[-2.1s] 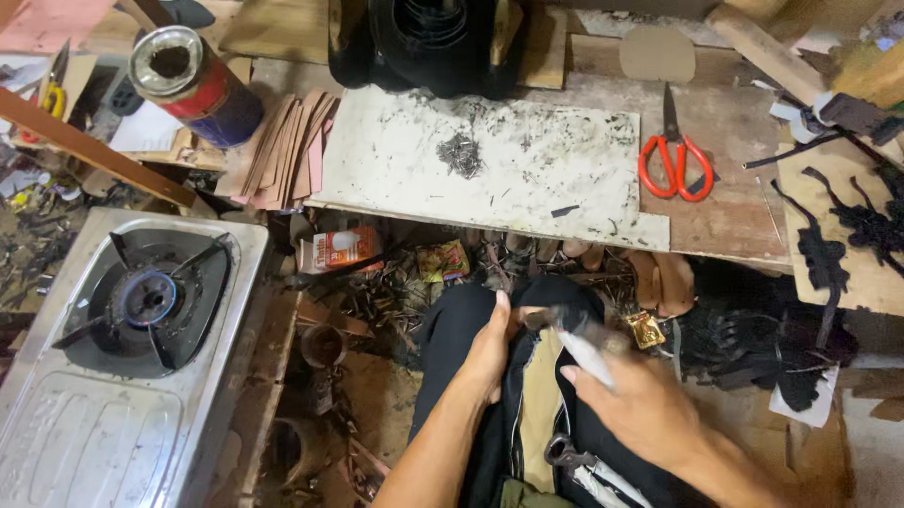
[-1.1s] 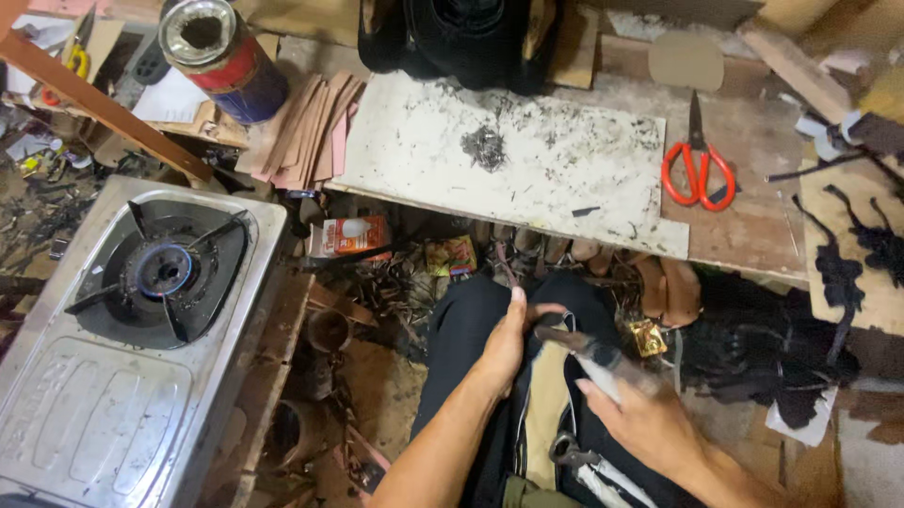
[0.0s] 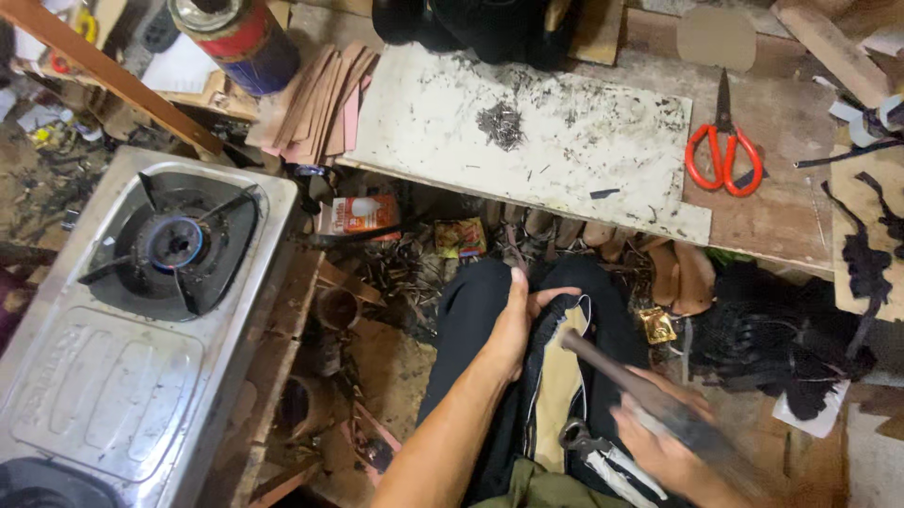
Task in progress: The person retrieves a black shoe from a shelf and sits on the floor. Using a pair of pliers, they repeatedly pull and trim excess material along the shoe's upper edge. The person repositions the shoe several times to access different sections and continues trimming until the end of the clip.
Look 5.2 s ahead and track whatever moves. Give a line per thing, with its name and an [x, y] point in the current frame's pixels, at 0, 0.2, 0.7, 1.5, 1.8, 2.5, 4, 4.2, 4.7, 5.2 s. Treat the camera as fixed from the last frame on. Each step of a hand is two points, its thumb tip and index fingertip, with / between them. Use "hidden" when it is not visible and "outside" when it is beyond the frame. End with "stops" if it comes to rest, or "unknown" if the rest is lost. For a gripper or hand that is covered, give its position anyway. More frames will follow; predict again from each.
black shoe on a wooden last: [557, 381] [557, 379] [556, 389] [556, 410] [601, 440] [610, 435] [539, 357] [543, 371] [574, 387] [548, 386]
hammer with white wrapped handle: [650, 418] [625, 370] [659, 204] [653, 198] stops
pliers with white wrapped handles: [600, 454] [600, 454] [600, 454] [630, 465] [663, 470] [686, 449] [580, 376] [576, 387] [655, 420] [579, 404]
left hand: [518, 271]/[581, 295] [519, 273]/[579, 295] [578, 329]/[565, 300] [573, 380]/[571, 336] [612, 435]/[602, 374] [619, 446]/[609, 379] [525, 320]/[527, 276] [529, 340]/[535, 303] [588, 402]/[569, 334] [539, 372]/[540, 319]
right hand: [608, 399]/[613, 380] [602, 391]/[605, 366] [644, 225]/[661, 184] [640, 448]/[611, 426] [654, 494]/[637, 472] [686, 475]/[663, 414] [595, 362]/[571, 294] [581, 388]/[580, 325] [676, 447]/[618, 368] [588, 410]/[580, 351]

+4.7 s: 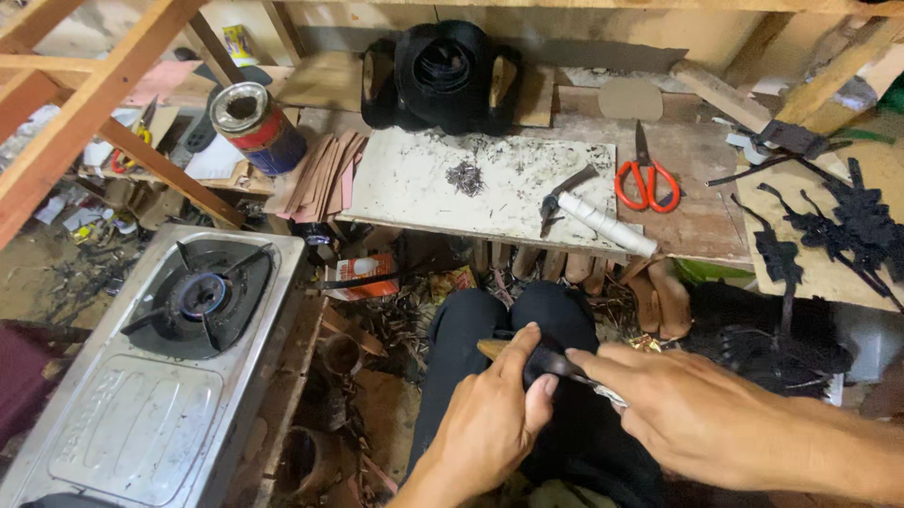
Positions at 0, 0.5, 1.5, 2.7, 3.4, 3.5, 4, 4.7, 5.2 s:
black shoe on a wooden last: [537, 374] [514, 374] [514, 378] [503, 383] [500, 392] [500, 392] [496, 392] [491, 387] [487, 436]
pliers with white wrapped handles: [599, 387] [540, 385] [547, 405] [531, 455] [522, 490] [522, 493] [514, 481] [540, 439] [552, 501]
left hand: [548, 383]/[529, 332] [503, 360]/[503, 321] [504, 384]/[501, 339] [492, 412]/[487, 374] [481, 444]/[478, 408] [476, 446]/[472, 408] [473, 440]/[466, 415] [451, 420]/[453, 397] [457, 369]/[458, 367]
right hand: [632, 420]/[575, 358] [560, 404]/[542, 346] [578, 436]/[544, 367] [544, 481]/[528, 418] [521, 500]/[506, 462] outside/[503, 503] [504, 493]/[516, 494] [521, 463]/[513, 445] [568, 395]/[567, 369]

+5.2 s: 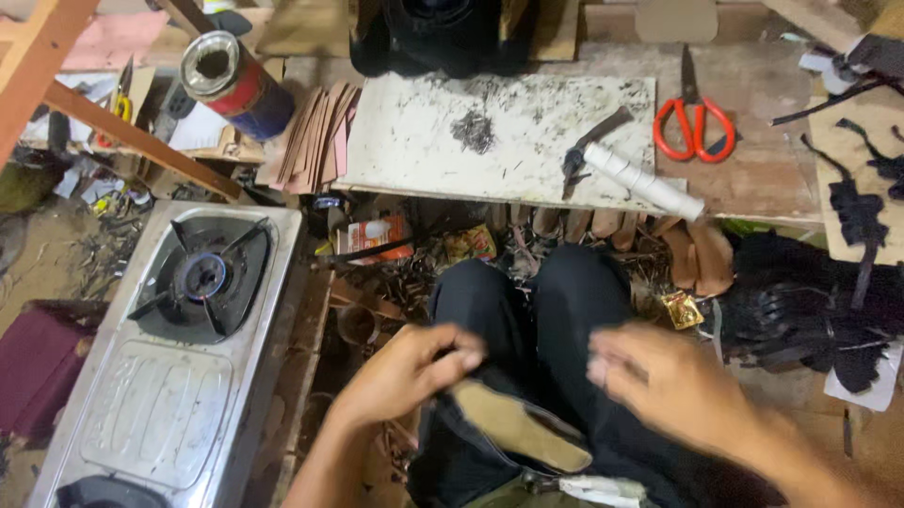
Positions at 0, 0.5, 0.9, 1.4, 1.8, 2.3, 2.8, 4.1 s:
black shoe on a wooden last: [508, 423] [551, 379] [553, 391] [552, 385] stops
hammer with white wrapped handle: [623, 174] [621, 191] [640, 370] [625, 370] [618, 359] [694, 337] [601, 326] [653, 194]
left hand: [473, 351]/[475, 346] [559, 282]/[561, 285] [570, 293]/[572, 301] [568, 287]/[572, 296] [564, 279]/[572, 291] [530, 256]/[568, 295] [534, 254]/[571, 297] [528, 269]/[568, 278]
right hand: [599, 376]/[599, 345] [620, 217]/[629, 177] [622, 394]/[624, 377] [623, 405]/[628, 391] [616, 397]/[620, 380] [672, 368]/[659, 317] [594, 361]/[603, 351] [652, 224]/[677, 184]

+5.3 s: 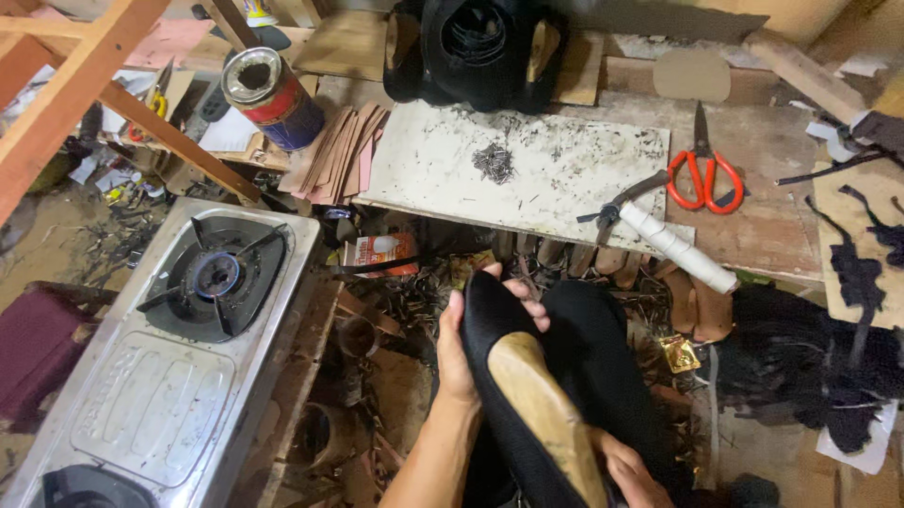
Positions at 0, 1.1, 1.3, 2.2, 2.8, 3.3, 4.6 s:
black shoe on a wooden last: [528, 392] [570, 454] [567, 457] [560, 463] [537, 441] [533, 441] [595, 481]
pliers with white wrapped handles: outside outside outside outside outside [685, 419] [663, 504]
left hand: [450, 290]/[500, 263] [585, 480]/[565, 366] [578, 483]/[554, 365] [557, 447]/[554, 365] [537, 395]/[516, 328] [518, 397]/[500, 331] [594, 415]/[604, 407]
right hand: [586, 478]/[604, 422] [576, 448]/[573, 371] [570, 456]/[566, 374] [558, 436]/[556, 377] outside/[599, 500] [693, 451]/[710, 421] outside/[643, 490]

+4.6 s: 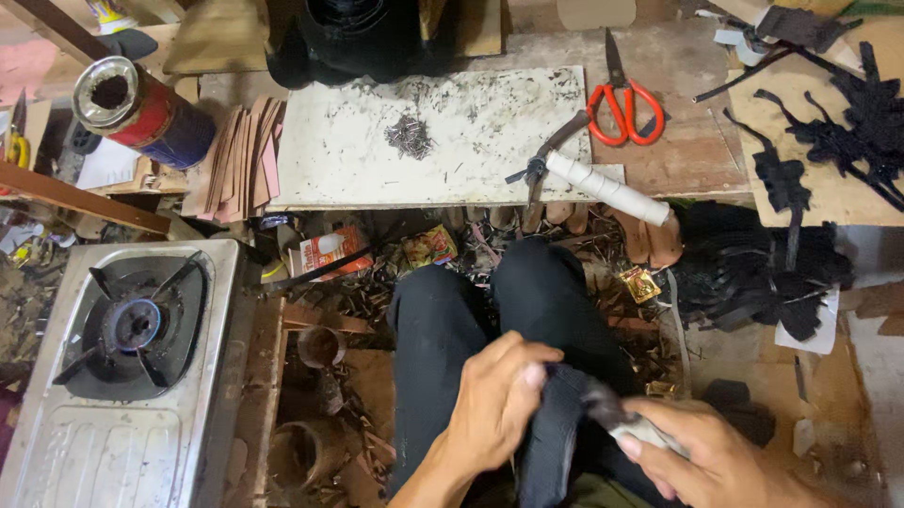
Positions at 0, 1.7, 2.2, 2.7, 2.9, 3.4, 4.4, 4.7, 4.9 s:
black shoe on a wooden last: [554, 430] [137, 348] [46, 246] [59, 350] [222, 349] [502, 313] [509, 307] stops
pliers with white wrapped handles: [633, 428] hidden hidden [575, 342] [572, 356] [562, 377] [547, 360] stops
left hand: [542, 366]/[553, 355] [172, 392]/[178, 367] [113, 282]/[28, 294] [109, 419]/[4, 391] [213, 433]/[186, 392] [467, 358]/[452, 303] [481, 358]/[483, 317] [478, 360]/[482, 314] [490, 357]/[484, 313]

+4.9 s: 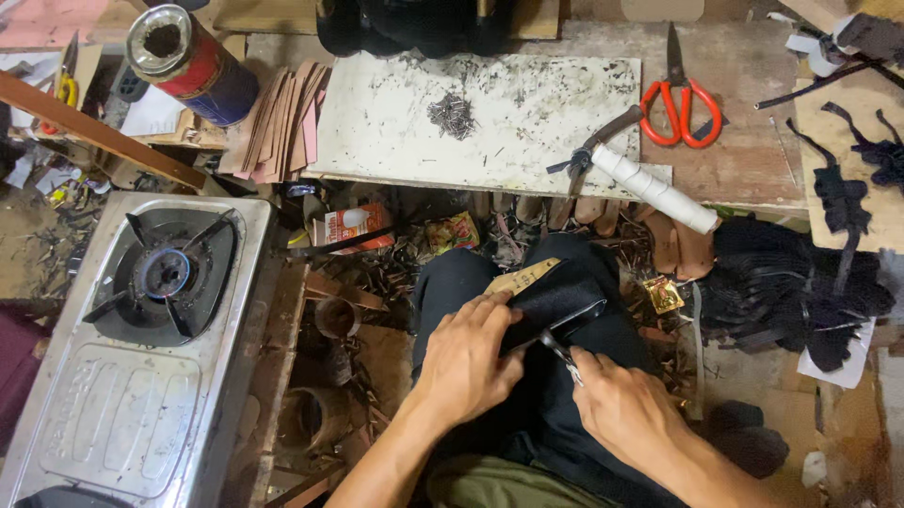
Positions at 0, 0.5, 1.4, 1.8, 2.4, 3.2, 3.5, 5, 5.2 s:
black shoe on a wooden last: [544, 303] [542, 308] [532, 308] [534, 307] [540, 309] [528, 312] [518, 315] stops
pliers with white wrapped handles: [569, 364] [626, 377] [533, 394] [538, 391] [536, 379] [566, 360] [564, 345] [520, 421] [519, 422]
left hand: [516, 357]/[515, 312] [526, 326]/[527, 279] [480, 376]/[479, 332] [481, 370]/[481, 328] [504, 354]/[510, 318] [495, 344]/[503, 306] [477, 334]/[490, 307] outside outside
right hand: [581, 384]/[576, 350] [585, 366]/[589, 342] [539, 411]/[521, 384] [548, 411]/[522, 359] [557, 400]/[542, 357] [556, 371]/[562, 366] [561, 353]/[578, 356] [526, 432]/[535, 418] [521, 433]/[531, 421]

